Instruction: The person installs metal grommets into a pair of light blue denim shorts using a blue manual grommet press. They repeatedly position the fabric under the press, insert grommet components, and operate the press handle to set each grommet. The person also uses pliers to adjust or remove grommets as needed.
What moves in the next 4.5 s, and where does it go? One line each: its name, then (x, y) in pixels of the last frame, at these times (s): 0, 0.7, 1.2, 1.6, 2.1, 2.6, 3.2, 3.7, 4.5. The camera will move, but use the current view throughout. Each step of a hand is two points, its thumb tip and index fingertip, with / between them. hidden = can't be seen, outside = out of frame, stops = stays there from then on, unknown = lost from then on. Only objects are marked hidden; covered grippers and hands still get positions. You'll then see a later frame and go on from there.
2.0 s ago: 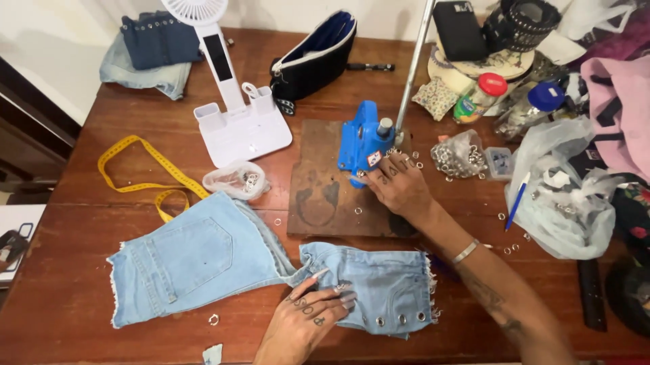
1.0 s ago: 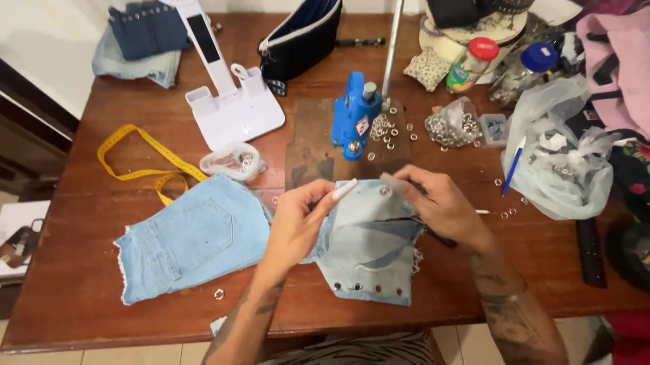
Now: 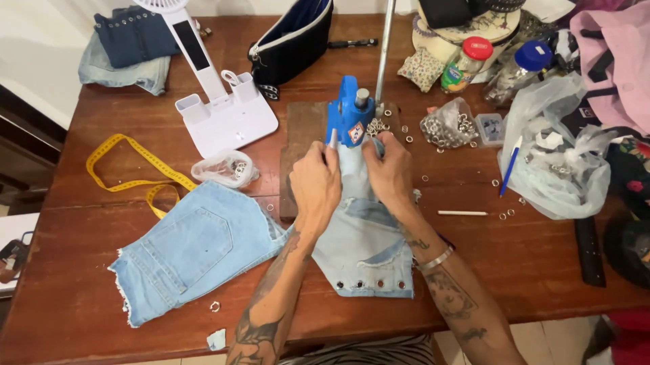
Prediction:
light blue denim shorts: (284, 238) (286, 237) (287, 236) (286, 235) (287, 234) (286, 232) stops
left hand: (330, 146)/(327, 161) (332, 150)/(329, 163) (335, 158)/(336, 138) (339, 168)/(363, 152) stops
right hand: (366, 140)/(372, 146) (364, 145)/(369, 151) (365, 146)/(367, 151) (364, 150)/(366, 152) (367, 151)/(367, 154) (382, 147)/(383, 135) (386, 105)/(392, 75) (364, 96)/(360, 84) (382, 83)/(379, 85)

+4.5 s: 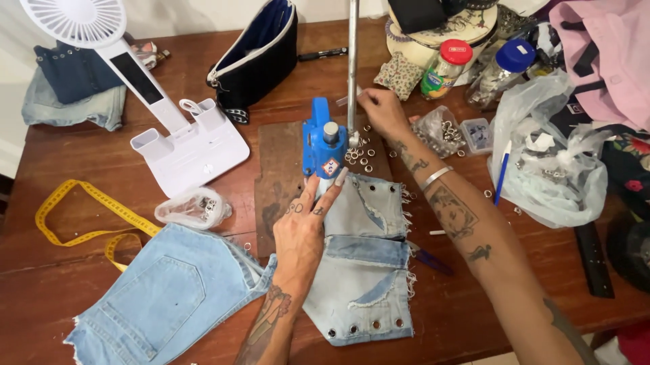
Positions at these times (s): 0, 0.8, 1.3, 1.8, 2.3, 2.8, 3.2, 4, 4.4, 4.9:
small metal grommet washer: hidden hidden hidden hidden hidden hidden (360, 142) (378, 154) (352, 162) (319, 171)
right hand: (357, 95)/(353, 97) (363, 133)/(361, 112) (364, 131)/(360, 92) (346, 105)/(346, 101) (345, 122)/(340, 109) (353, 108)/(356, 101) (364, 146)/(361, 128) (388, 154)/(394, 145) (358, 172)/(364, 163) (330, 174)/(332, 172)

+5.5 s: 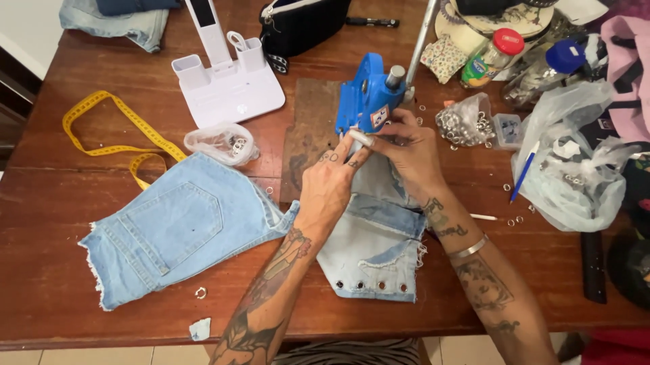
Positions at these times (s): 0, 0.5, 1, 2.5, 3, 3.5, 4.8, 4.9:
small metal grommet washer: (354, 133) (353, 132) (353, 133) (353, 138) (377, 135) (399, 132) (361, 129) (357, 131)
right hand: (365, 140)/(371, 129) (364, 139)/(366, 133) (361, 142)/(365, 134) (363, 144)/(370, 131) (406, 140)/(408, 136) (410, 143)/(411, 133) (364, 139)/(375, 130) (363, 138)/(374, 129)

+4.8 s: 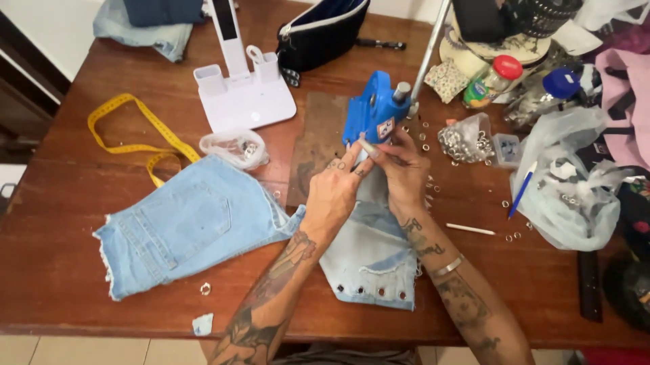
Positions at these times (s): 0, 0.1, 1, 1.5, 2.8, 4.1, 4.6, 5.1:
light blue denim shorts: (294, 222) (293, 223) (294, 224) (294, 226) (298, 224) (299, 224) (299, 234) (297, 223)
metal lever of the blue grommet press: (432, 46) (432, 46) (432, 46) (432, 46) (440, 44) (416, 157) (410, 174) (413, 154)
small metal grommet washer: (365, 141) (361, 143) (364, 151) (360, 155) hidden hidden hidden hidden
left hand: (356, 171)/(375, 158) (356, 171)/(375, 158) (355, 175)/(379, 159) (354, 174)/(376, 158) (453, 5)/(429, 14) (471, 260)/(422, 256) (433, 256)/(415, 280) (441, 248)/(417, 269)

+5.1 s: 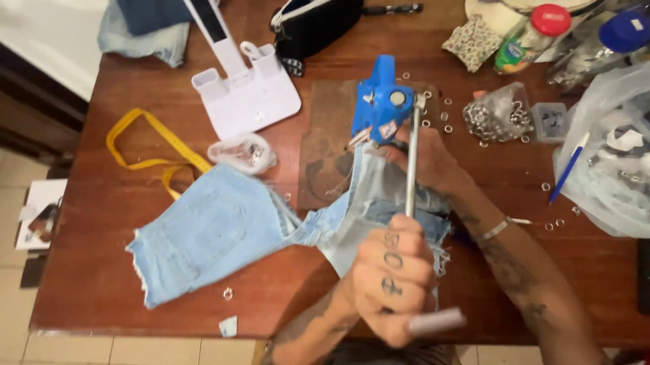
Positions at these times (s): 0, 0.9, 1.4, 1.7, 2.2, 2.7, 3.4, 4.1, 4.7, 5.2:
light blue denim shorts: (310, 229) (319, 232) (315, 237) (305, 240) (304, 243) (301, 250) (308, 247) (322, 246) (340, 254) (293, 238)
metal lever of the blue grommet press: (412, 172) (442, 22) (425, 71) stops
small metal grommet: hidden hidden hidden (381, 157) (360, 266) (355, 296) (356, 292) (356, 294) (372, 267) (350, 234)
left hand: (429, 307)/(412, 314) outside (370, 190)/(351, 178) (359, 194)/(344, 183) (349, 280)/(356, 276) (331, 329)/(328, 320) (334, 313)/(334, 314) (339, 308)/(337, 306) (353, 276)/(362, 258) (323, 233)/(328, 258)
right hand: (381, 156)/(389, 147) (394, 161)/(401, 127) (394, 164)/(401, 137) (401, 174)/(403, 152) (392, 272)/(389, 276) (402, 285)/(402, 291) (418, 268)/(426, 285) (453, 264)/(459, 286) (448, 275)/(447, 269) (419, 228)/(417, 240)

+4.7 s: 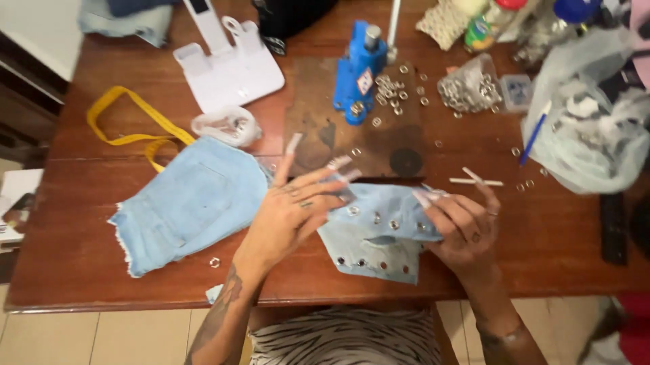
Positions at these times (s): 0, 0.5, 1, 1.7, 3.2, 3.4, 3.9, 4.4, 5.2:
light blue denim shorts: (323, 201) (277, 195) (281, 193) (283, 196) (289, 204) (291, 203) (292, 203) (293, 201) (297, 202)
purple-handled pliers: hidden hidden hidden (407, 166) (376, 231) (374, 232) (366, 227) (360, 224) (354, 232)
small metal grommet: (353, 211) (333, 189) (323, 189) hidden hidden hidden hidden hidden hidden
left hand: (335, 212)/(344, 198) (306, 184)/(311, 209) (313, 189)/(321, 206) (297, 208)/(308, 222) (323, 211)/(336, 213) (325, 209)/(339, 215) (331, 212)/(346, 213) (331, 210)/(346, 206) (338, 217)/(350, 219)
right hand: (424, 211)/(424, 207) (399, 184)/(397, 196) (411, 195)/(415, 219) (412, 167)/(420, 150) (367, 246)/(388, 220) (375, 247)/(387, 223) (371, 243)/(390, 230) (366, 240)/(381, 227) (364, 247)/(379, 238)

